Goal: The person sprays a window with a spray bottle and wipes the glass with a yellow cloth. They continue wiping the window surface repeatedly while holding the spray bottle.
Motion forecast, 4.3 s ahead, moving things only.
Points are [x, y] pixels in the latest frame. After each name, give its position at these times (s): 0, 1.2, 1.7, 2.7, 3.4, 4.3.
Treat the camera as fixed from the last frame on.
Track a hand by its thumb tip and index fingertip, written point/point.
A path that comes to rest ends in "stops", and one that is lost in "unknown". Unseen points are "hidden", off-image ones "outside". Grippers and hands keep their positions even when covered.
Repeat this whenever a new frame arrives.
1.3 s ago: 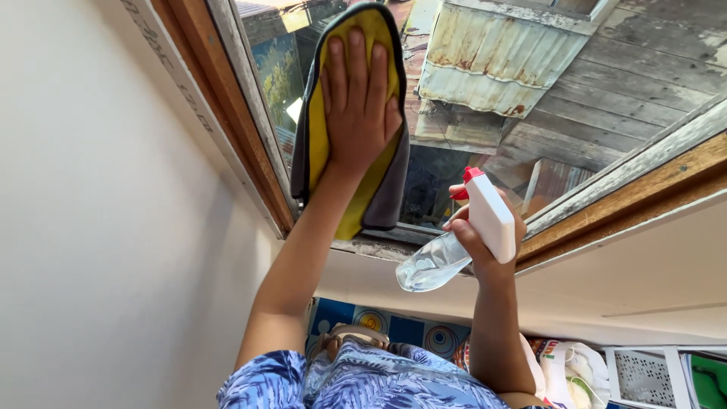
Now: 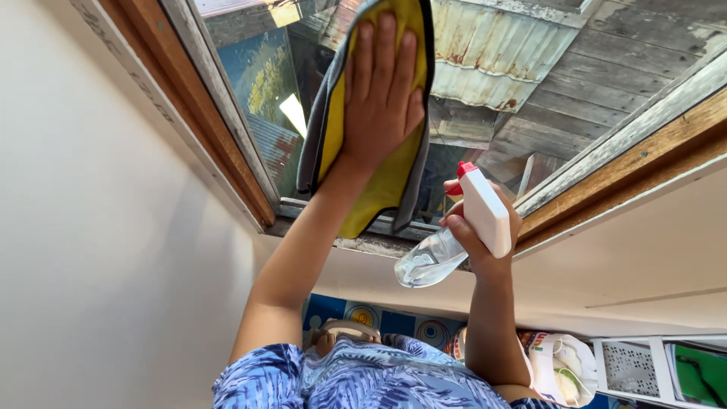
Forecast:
yellow and gray cloth: [369, 119] [407, 124] [435, 128] [466, 158] [423, 159] [348, 159]
clear spray bottle with white and red head: [465, 228] [524, 230] [552, 234] [577, 254] [590, 243] [460, 198]
left hand: [420, 90]/[412, 38] [465, 89]/[469, 42] [502, 91]/[509, 46] [522, 130]/[575, 112] [481, 149]/[504, 121] [381, 127]/[380, 98]
right hand: [449, 218]/[464, 180] [514, 219]/[527, 182] [541, 221]/[562, 183] [569, 233]/[596, 202] [578, 212]/[607, 191] [444, 179]/[462, 144]

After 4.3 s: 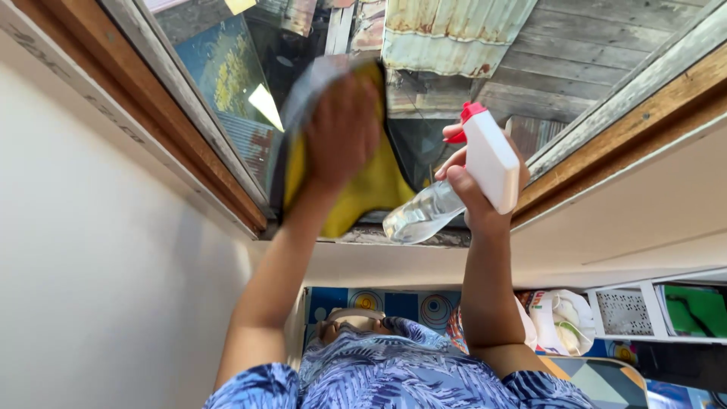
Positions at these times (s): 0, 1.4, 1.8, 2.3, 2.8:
yellow and gray cloth: [338, 150] [283, 196] [234, 138] [287, 208] [245, 156]
clear spray bottle with white and red head: [468, 181] [440, 199] [405, 197] stops
left hand: [369, 111]/[364, 80] [292, 145]/[252, 127] [277, 92]/[224, 54] [296, 177]/[261, 160] [267, 112]/[218, 84]
right hand: [450, 163]/[464, 123] [426, 183]/[432, 147] [388, 186]/[393, 148] stops

